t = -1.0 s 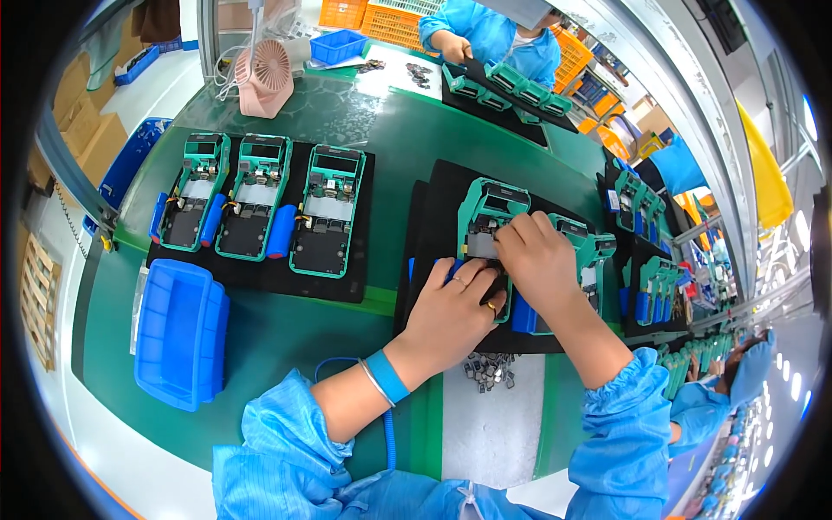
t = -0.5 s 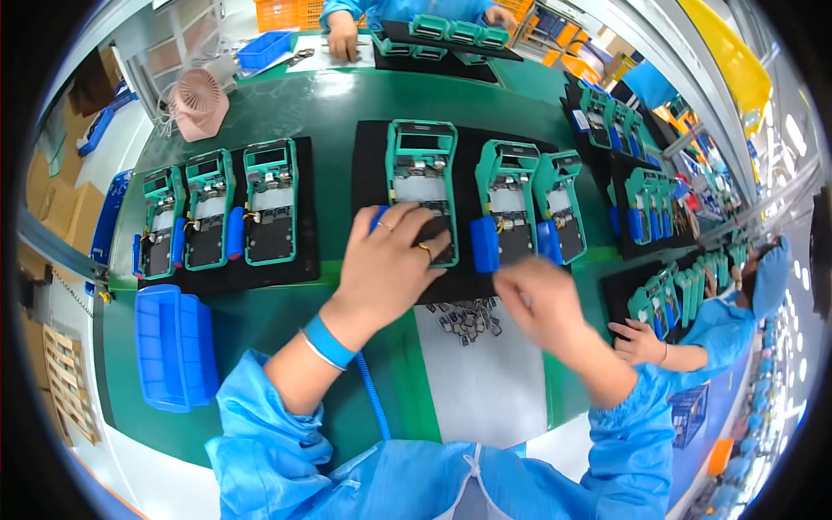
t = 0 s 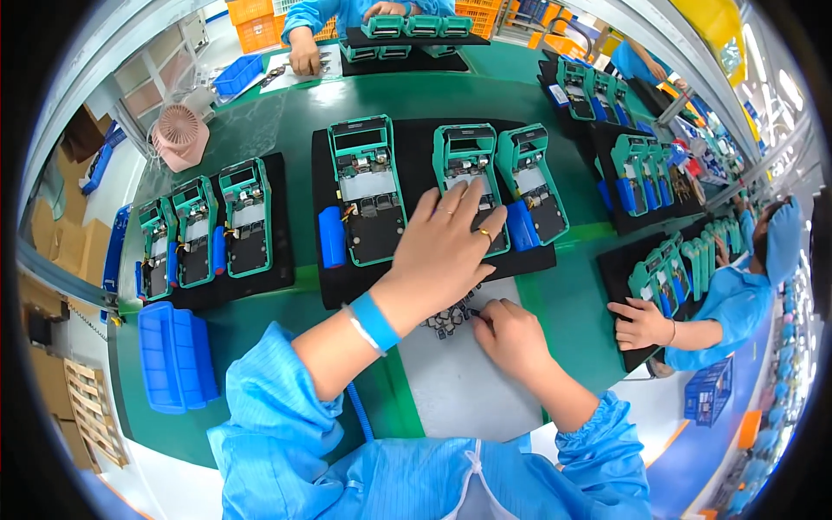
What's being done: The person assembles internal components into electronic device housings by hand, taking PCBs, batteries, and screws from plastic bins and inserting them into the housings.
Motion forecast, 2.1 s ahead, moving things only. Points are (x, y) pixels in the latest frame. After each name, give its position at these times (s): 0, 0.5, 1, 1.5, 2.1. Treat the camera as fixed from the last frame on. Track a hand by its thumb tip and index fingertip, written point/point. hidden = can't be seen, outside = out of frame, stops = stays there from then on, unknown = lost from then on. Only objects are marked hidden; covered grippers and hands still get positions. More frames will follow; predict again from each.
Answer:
small metal component: (476, 315) (492, 325) hidden hidden hidden
left hand: (485, 264)/(497, 210) (461, 256)/(474, 215) (462, 262)/(473, 221) (469, 263)/(479, 224) (469, 263)/(479, 224)
right hand: (478, 323)/(487, 320) (499, 337)/(502, 335) (503, 253)/(508, 254) (478, 194)/(477, 187) (481, 176)/(482, 173)

